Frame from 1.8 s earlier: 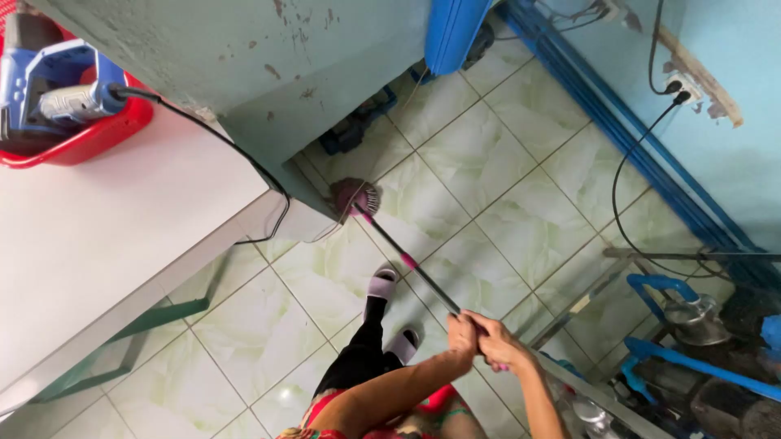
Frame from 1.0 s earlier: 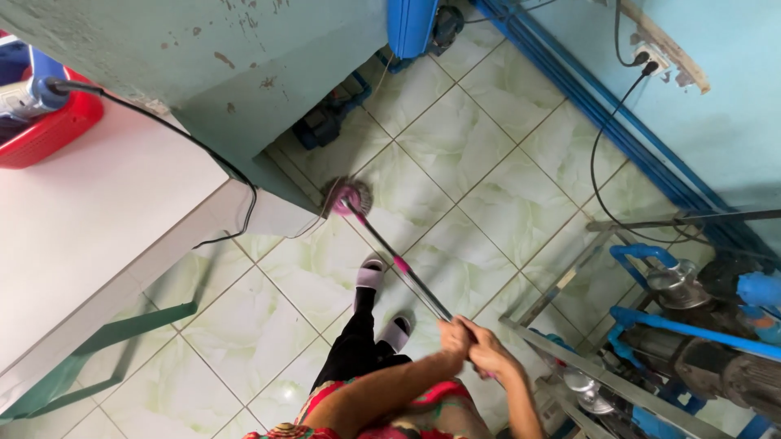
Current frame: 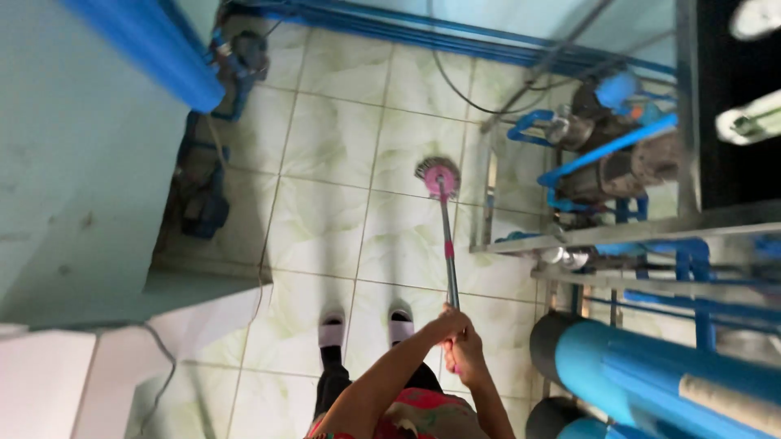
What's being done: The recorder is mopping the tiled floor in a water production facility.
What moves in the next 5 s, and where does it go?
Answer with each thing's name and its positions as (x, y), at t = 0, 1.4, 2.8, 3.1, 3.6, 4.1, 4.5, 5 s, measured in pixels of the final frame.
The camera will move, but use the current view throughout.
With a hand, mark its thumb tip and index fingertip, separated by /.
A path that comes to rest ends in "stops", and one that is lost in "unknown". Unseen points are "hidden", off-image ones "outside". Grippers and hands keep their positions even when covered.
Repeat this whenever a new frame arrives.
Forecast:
pink spin mop with metal handle: (449, 249) (500, 191) (507, 178) (517, 216) (512, 183) (497, 173) (500, 144) (515, 135)
left hand: (461, 333)/(452, 332) (496, 283)/(494, 284) (500, 223)/(491, 242) (495, 265)/(489, 272) (488, 204)/(480, 215) (471, 201)/(473, 211) (473, 176)/(473, 179) (497, 182)/(497, 193)
right hand: (452, 329)/(449, 324) (486, 290)/(494, 280) (493, 235)/(483, 237) (486, 268)/(475, 263) (469, 227)/(462, 222) (466, 217)/(455, 217) (470, 192)/(458, 192) (490, 186)/(491, 191)

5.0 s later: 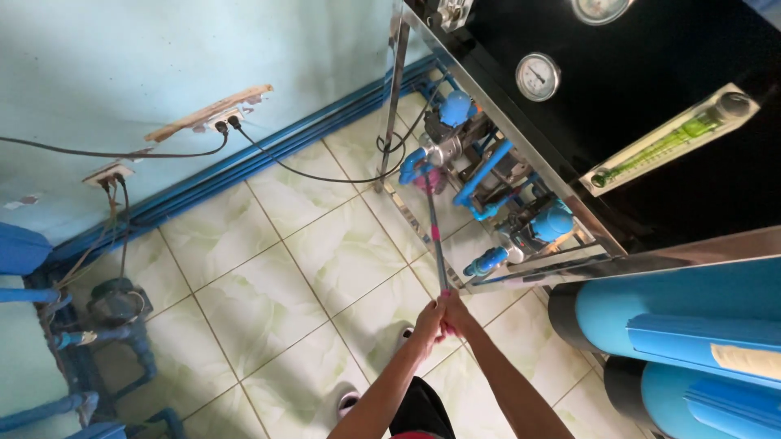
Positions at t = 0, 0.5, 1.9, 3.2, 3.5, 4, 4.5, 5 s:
pink spin mop with metal handle: (436, 233) (454, 286) (427, 266) (462, 321) (415, 326) (355, 269) (412, 337) (452, 338)
left hand: (443, 301)/(448, 305) (497, 371)/(494, 360) (464, 338)/(468, 343) (500, 389)/(505, 380) (446, 385)/(455, 384) (380, 324)/(379, 329) (440, 414)/(432, 406) (468, 410)/(452, 389)
right hand: (438, 294)/(442, 297) (484, 358)/(482, 356) (464, 326)/(451, 334) outside/(529, 435) (461, 438)/(456, 419) (371, 336)/(367, 325) (437, 434)/(431, 415) (466, 434)/(462, 411)

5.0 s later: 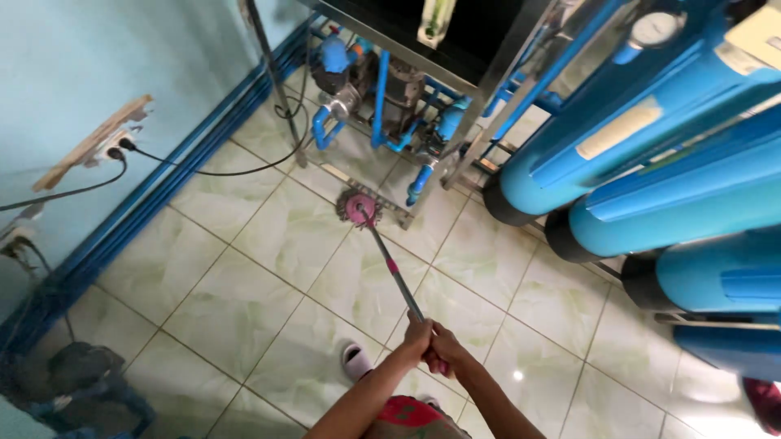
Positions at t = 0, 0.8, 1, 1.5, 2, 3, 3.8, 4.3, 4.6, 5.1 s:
pink spin mop with metal handle: (392, 266) (481, 349) (470, 306) (489, 257) (513, 330) (511, 333) (492, 302) (550, 402) (547, 414) (416, 366)
left hand: (431, 319)/(415, 310) outside (503, 376)/(471, 358) (510, 320)/(500, 321) (552, 409)/(534, 396) (578, 387)/(556, 380) (544, 342)/(537, 343) (631, 422)/(648, 431) (625, 413)/(641, 425) (474, 370)/(454, 365)
right hand: (430, 335)/(423, 320) (502, 431)/(500, 414) (495, 393)/(497, 373) (510, 338)/(508, 317) (551, 422)/(547, 401) (597, 413)/(580, 390) (555, 364)/(539, 346) outside/(634, 424) (649, 437)/(630, 420) (481, 379)/(472, 362)

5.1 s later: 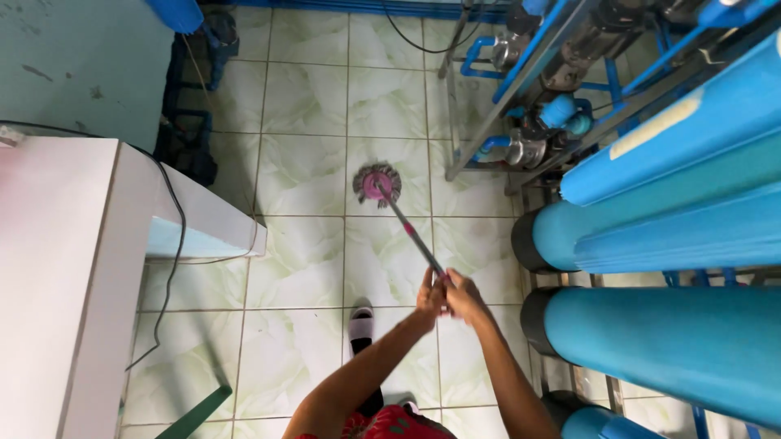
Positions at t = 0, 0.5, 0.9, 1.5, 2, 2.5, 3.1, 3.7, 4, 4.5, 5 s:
pink spin mop with metal handle: (410, 229) (400, 251) (401, 340) (304, 269) (258, 261) (270, 300) (232, 372) outside outside (212, 368) (185, 348)
left hand: (442, 279)/(430, 269) (429, 311)/(427, 303) (460, 376)/(471, 384) (349, 310)/(360, 314) (315, 300)/(324, 297) (320, 327)/(335, 335) (269, 426)/(279, 429) outside outside (241, 412)/(246, 424) (205, 401)/(208, 411)
right hand: (444, 277)/(447, 269) (433, 317)/(430, 304) (478, 407)/(472, 380) (342, 324)/(342, 314) (304, 314)/(301, 299) (318, 339)/(319, 330) (280, 415)/(282, 407) outside outside (231, 413)/(235, 412) (197, 397)/(200, 393)

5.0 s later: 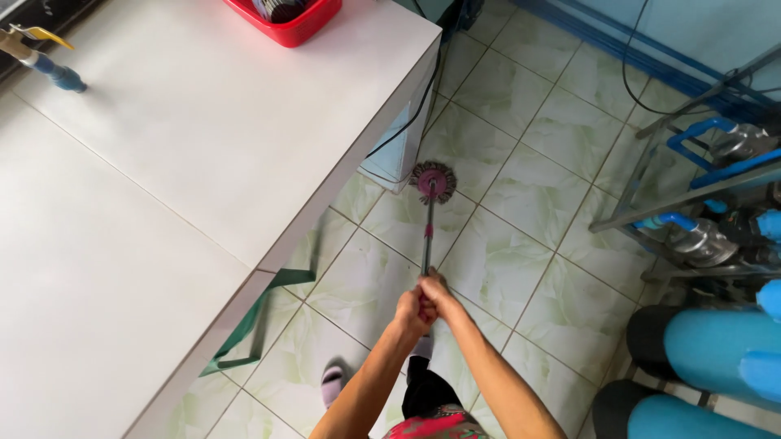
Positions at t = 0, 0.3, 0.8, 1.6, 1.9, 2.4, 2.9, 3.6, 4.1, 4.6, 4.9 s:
pink spin mop with metal handle: (428, 232) (387, 267) (398, 250) (433, 239) (439, 228) (464, 213) (467, 349) (478, 430) outside (415, 323) (406, 289)
left hand: (418, 283)/(424, 291) (371, 321)/(371, 326) (380, 301)/(382, 312) (423, 292)/(429, 309) (432, 280)/(438, 295) (465, 283)/(464, 291) (484, 433)/(510, 402) outside outside (445, 405)/(451, 370) (422, 365)/(436, 337)
right hand: (420, 275)/(420, 274) (371, 317)/(373, 308) (381, 295)/(397, 280) (425, 288)/(433, 274) (435, 275)/(437, 260) (465, 273)/(465, 271) outside/(502, 417) outside outside (447, 401)/(450, 379) (443, 355)/(445, 337)

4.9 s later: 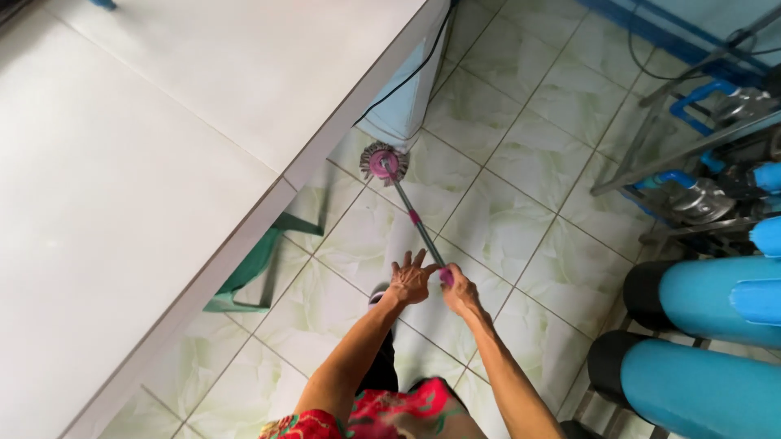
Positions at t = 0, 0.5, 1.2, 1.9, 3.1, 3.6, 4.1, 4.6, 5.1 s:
pink spin mop with metal handle: (414, 217) (454, 293) (378, 166) (449, 197) (364, 204) (334, 196) (419, 209) (464, 283) (371, 216)
left hand: (421, 289)/(438, 264) (509, 352)/(492, 315) (423, 229)/(421, 197) (523, 219)/(531, 222) (441, 250)/(432, 251) (372, 222)/(371, 219) (474, 251)/(480, 251) (550, 289)/(558, 291) (429, 238)/(440, 240)
right hand: (442, 282)/(447, 267) (535, 363)/(530, 340) (426, 197)/(425, 196) (544, 224)/(531, 212) (431, 244)/(423, 228) (374, 222)/(373, 214) (490, 260)/(477, 247) (568, 303)/(549, 285) (434, 238)/(428, 233)

